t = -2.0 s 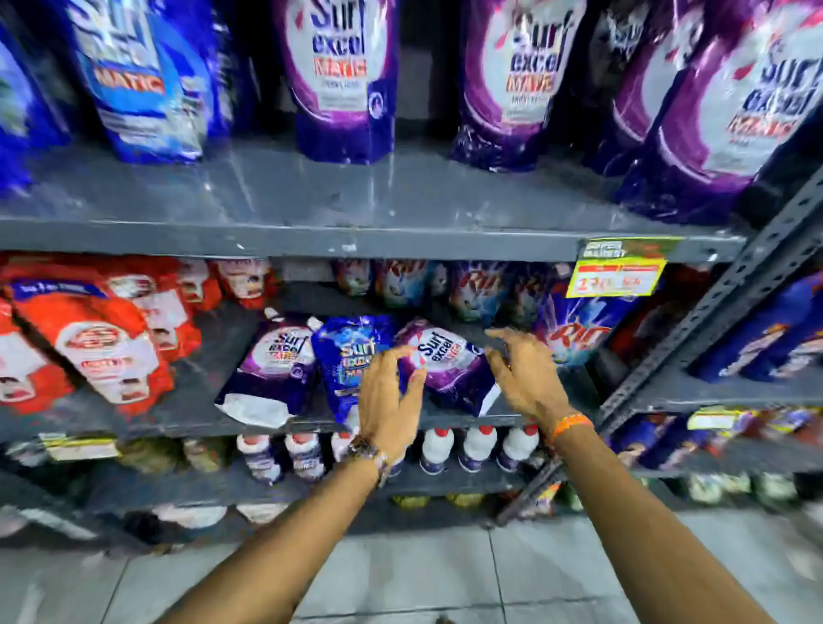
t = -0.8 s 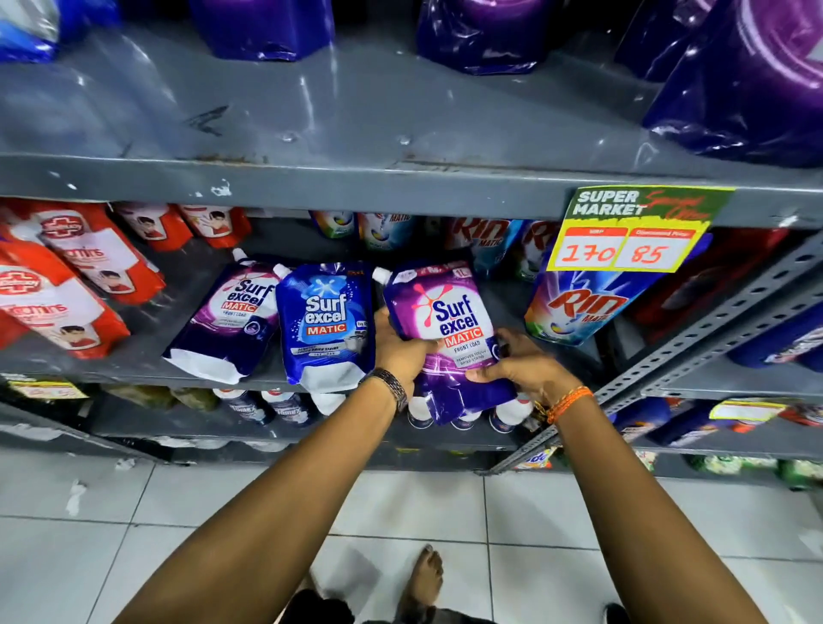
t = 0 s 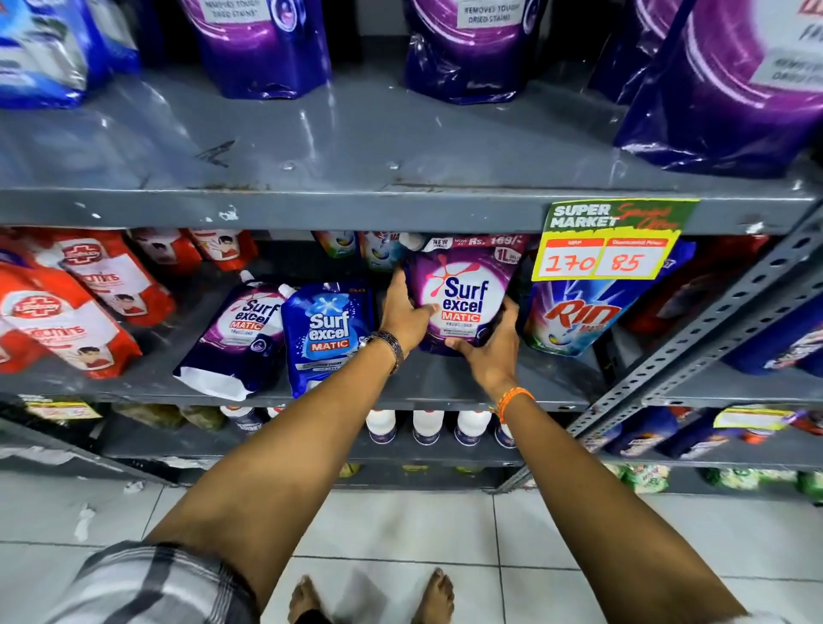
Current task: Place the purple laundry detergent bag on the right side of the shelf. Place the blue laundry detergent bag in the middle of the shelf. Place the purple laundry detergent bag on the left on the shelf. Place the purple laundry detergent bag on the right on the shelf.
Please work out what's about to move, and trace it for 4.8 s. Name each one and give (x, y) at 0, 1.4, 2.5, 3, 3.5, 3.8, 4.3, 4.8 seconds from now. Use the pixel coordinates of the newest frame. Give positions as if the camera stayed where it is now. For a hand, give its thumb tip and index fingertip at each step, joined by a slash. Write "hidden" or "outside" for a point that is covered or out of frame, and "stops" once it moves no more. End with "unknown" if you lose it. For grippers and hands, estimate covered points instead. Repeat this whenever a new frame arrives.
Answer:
blue Surf Excel detergent pouch: (327, 335) (332, 311) (330, 292) stops
purple Surf Excel detergent pouch: (240, 336) (240, 336) (246, 336) (235, 339) (192, 292) (189, 278) (179, 278) (173, 262)
left hand: (437, 311)/(419, 272) (315, 345)/(290, 302) (236, 311)/(212, 298) (229, 340)/(228, 327) (188, 305)/(170, 275) (182, 296)/(163, 258) (191, 323)/(155, 292) (363, 349)/(364, 320)
right hand: (450, 346)/(495, 300) (357, 302)/(365, 289) (304, 356)/(322, 338) (245, 361)/(277, 341) (217, 325)/(258, 286) (229, 312)/(250, 273) (251, 345)/(268, 300) (465, 365)/(487, 339)

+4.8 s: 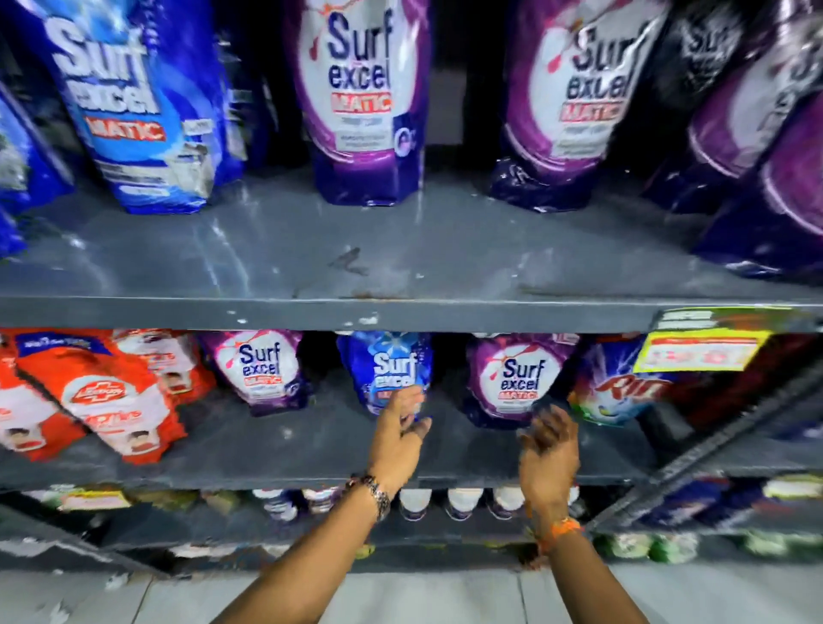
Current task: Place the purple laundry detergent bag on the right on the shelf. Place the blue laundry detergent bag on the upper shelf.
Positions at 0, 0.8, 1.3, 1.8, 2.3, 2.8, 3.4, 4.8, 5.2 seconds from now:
purple Surf Excel detergent pouch: (517, 377) (500, 399) (311, 424) (232, 406) stops
blue Surf Excel detergent pouch: (390, 368) (390, 368) (390, 368) (390, 368) (390, 368) (388, 371) (391, 423) (65, 101) (3, 98)
left hand: (423, 427)/(422, 397) (478, 400)/(465, 379) (282, 430)/(277, 407) (211, 407)/(201, 384) (244, 463)/(224, 436) (374, 358)/(357, 345) (347, 378)/(355, 387) outside (22, 259)/outside
right hand: (521, 440)/(538, 412) (499, 446)/(516, 389) (328, 475)/(345, 413) (256, 452)/(281, 403) (390, 453)/(421, 405) (395, 414)/(414, 356) (391, 462)/(411, 421) (84, 177)/(155, 148) (84, 236)/(184, 154)

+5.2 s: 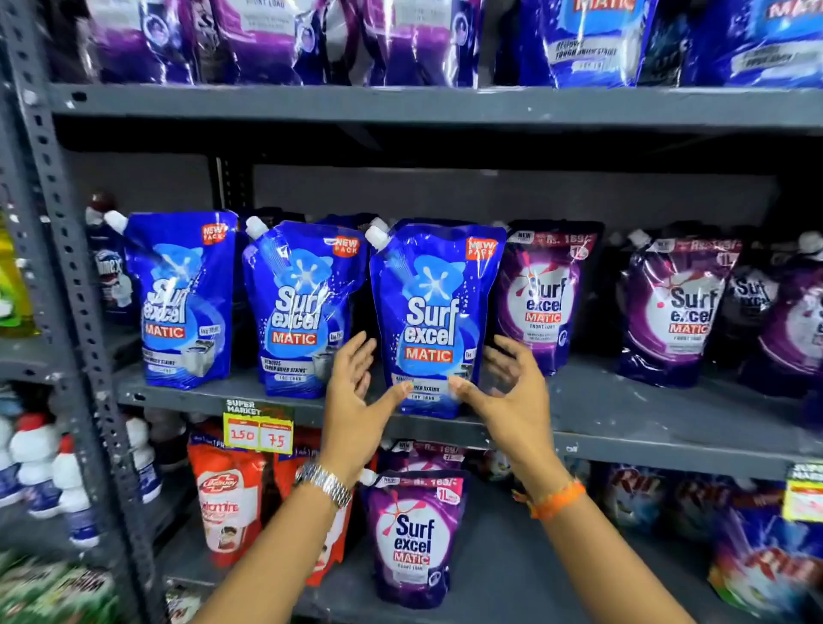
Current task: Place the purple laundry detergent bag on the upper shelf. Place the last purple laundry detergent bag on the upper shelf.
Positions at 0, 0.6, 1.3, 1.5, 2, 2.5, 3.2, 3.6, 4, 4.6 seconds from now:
purple Surf Excel detergent pouch: (413, 537) (413, 537) (430, 560) (468, 547) (612, 346) (581, 324) stops
purple Surf Excel detergent pouch: (422, 458) (422, 458) (422, 458) (422, 458) (422, 458) (422, 458) (422, 458) (422, 458) (419, 486) (506, 575)
left hand: (409, 389)/(370, 337) (407, 606)/(363, 540) (437, 623)/(381, 550) outside/(416, 523) (623, 459)/(549, 358) (585, 397)/(535, 335) (483, 535)/(451, 471) (422, 557)/(400, 505) (421, 542)/(385, 491) outside/(435, 559)
right hand: (450, 379)/(490, 342) (443, 566)/(468, 513) (450, 574)/(461, 543) (494, 568)/(508, 534) (639, 370)/(681, 326) (604, 331)/(631, 301) (626, 440)/(683, 428) (453, 511)/(468, 489) (445, 494)/(451, 471) (523, 563)/(525, 545)

